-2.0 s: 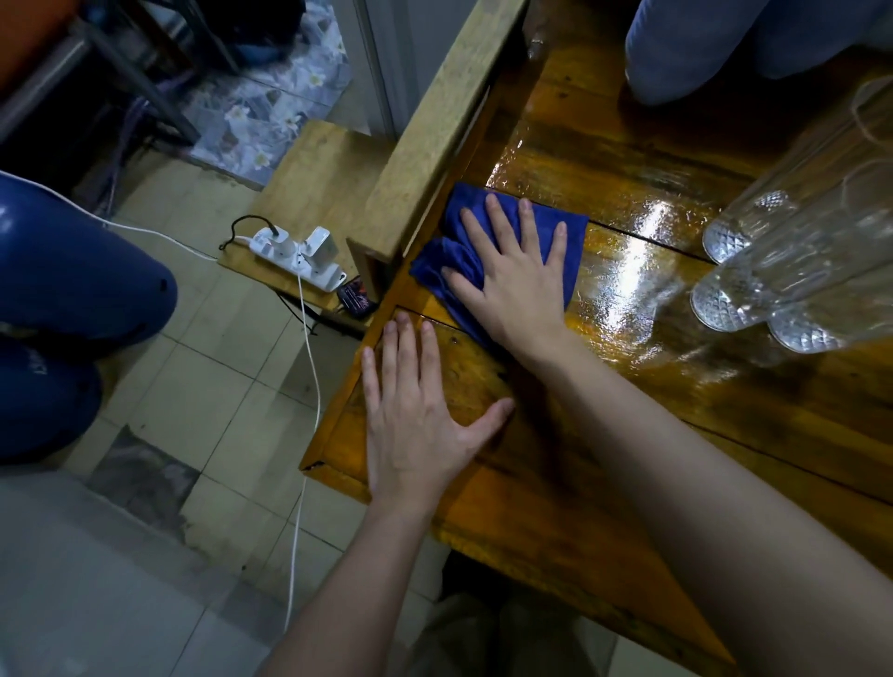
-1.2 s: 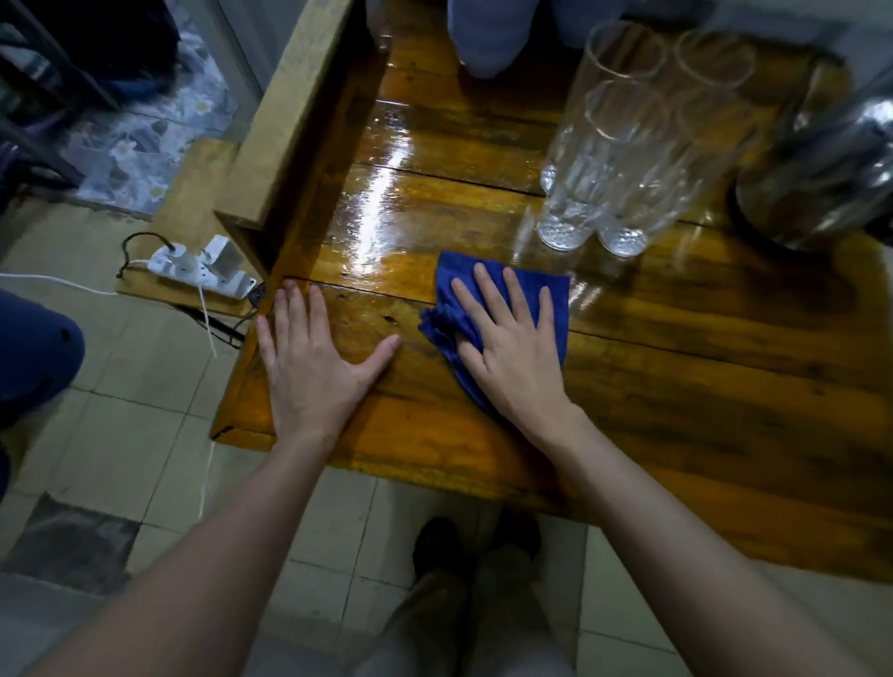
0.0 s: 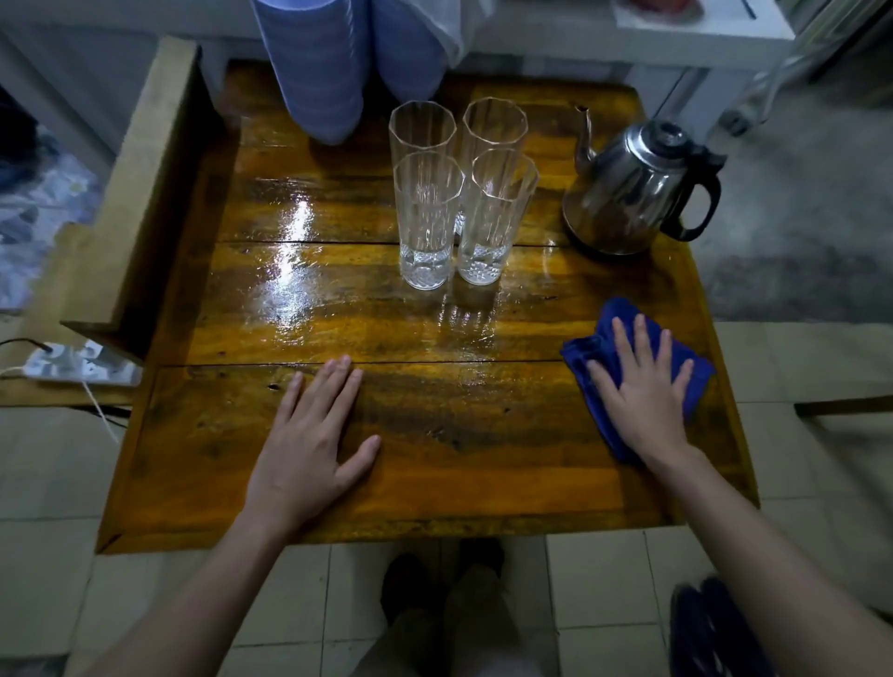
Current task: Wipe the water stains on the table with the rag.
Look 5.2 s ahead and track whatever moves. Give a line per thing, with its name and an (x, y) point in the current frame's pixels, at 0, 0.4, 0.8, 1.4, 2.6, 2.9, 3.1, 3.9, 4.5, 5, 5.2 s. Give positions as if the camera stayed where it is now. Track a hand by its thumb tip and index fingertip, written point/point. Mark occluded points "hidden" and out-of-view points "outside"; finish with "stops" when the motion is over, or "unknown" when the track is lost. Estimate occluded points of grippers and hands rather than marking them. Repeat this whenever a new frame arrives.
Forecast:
blue rag: (635, 374) (540, 347) (431, 414) (550, 372) (258, 387) (243, 337) (242, 297) (329, 413) (347, 389) (308, 269) (304, 254)
left hand: (376, 435)/(355, 368) (377, 435)/(354, 368) (372, 436)/(350, 368) (357, 422)/(320, 364) (211, 436)/(167, 376) (216, 432)/(167, 376) (215, 431)/(168, 377) (212, 436)/(170, 381) (269, 425)/(213, 357) stops
right hand: (595, 361)/(620, 321) (498, 360)/(505, 308) (399, 457)/(383, 393) (505, 372)/(526, 325) (244, 442)/(202, 389) (202, 369)/(191, 314) (198, 318)/(199, 270) (301, 454)/(288, 391) (308, 420)/(304, 357) (265, 286)/(275, 238) (263, 267)/(271, 224)

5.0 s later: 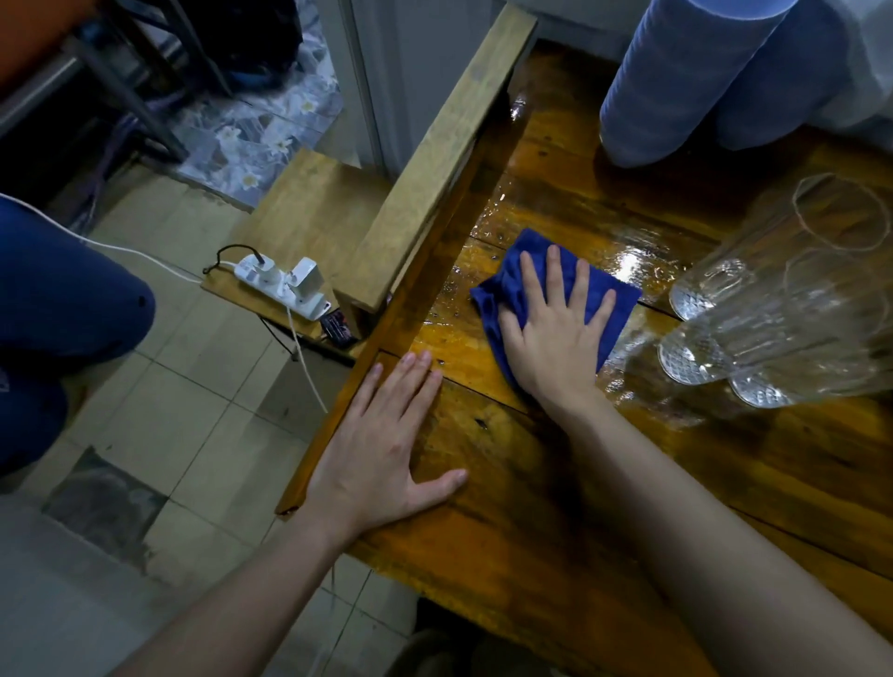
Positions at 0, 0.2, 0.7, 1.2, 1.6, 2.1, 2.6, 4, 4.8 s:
blue rag: (553, 304) (553, 285) (519, 393) (588, 533) (617, 516) (520, 373) (498, 239) (539, 497) (642, 527)
left hand: (468, 467)/(436, 366) (467, 464)/(437, 366) (468, 466)/(435, 365) (472, 485)/(439, 367) (473, 483)/(439, 367) (471, 477)/(433, 363) (469, 471)/(428, 362) (451, 439)/(423, 361) (430, 419)/(424, 361)
right hand: (504, 306)/(529, 256) (509, 285)/(529, 238) (467, 419)/(479, 354) (535, 563)/(549, 483) (545, 538)/(580, 452) (468, 392)/(480, 324) (454, 245)/(468, 199) (485, 529)/(500, 448) (597, 553)/(602, 472)

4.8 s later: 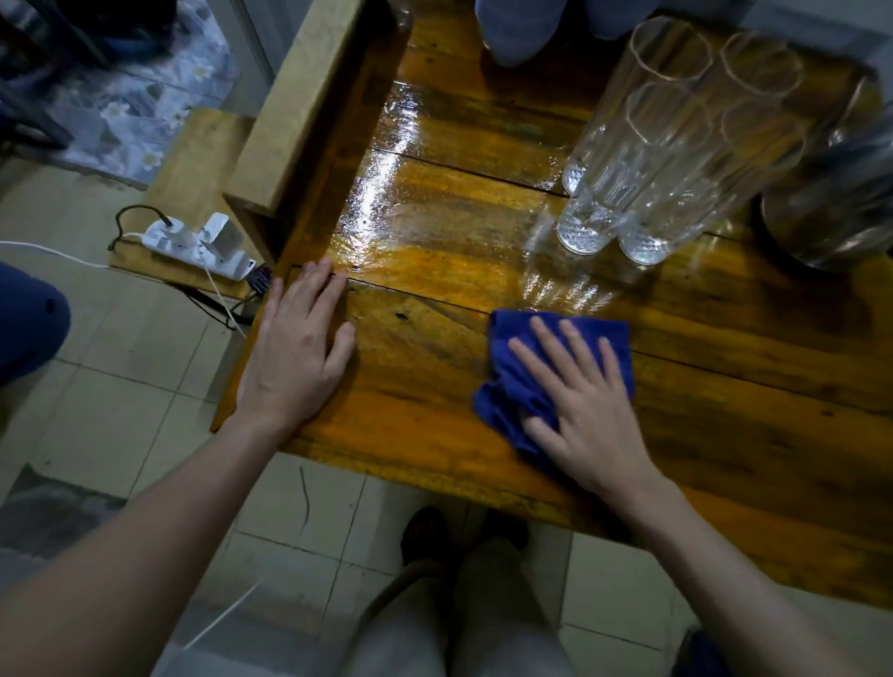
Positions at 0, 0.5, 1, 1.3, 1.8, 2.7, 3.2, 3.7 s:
blue rag: (557, 380) (425, 373) (662, 401) (578, 368) (703, 444) (786, 457) (661, 428) (770, 461)
left hand: (351, 319)/(338, 268) (365, 336)/(339, 271) (375, 332)/(341, 273) (461, 346)/(433, 294) (463, 350)/(436, 298) (578, 389)/(562, 330) stops
right hand: (522, 411)/(518, 341) (387, 407)/(389, 339) (617, 402)/(643, 345) (529, 384)/(541, 321) (650, 453)/(676, 383) (731, 438)/(765, 383) (613, 457)/(623, 388) (712, 475)/(735, 403)

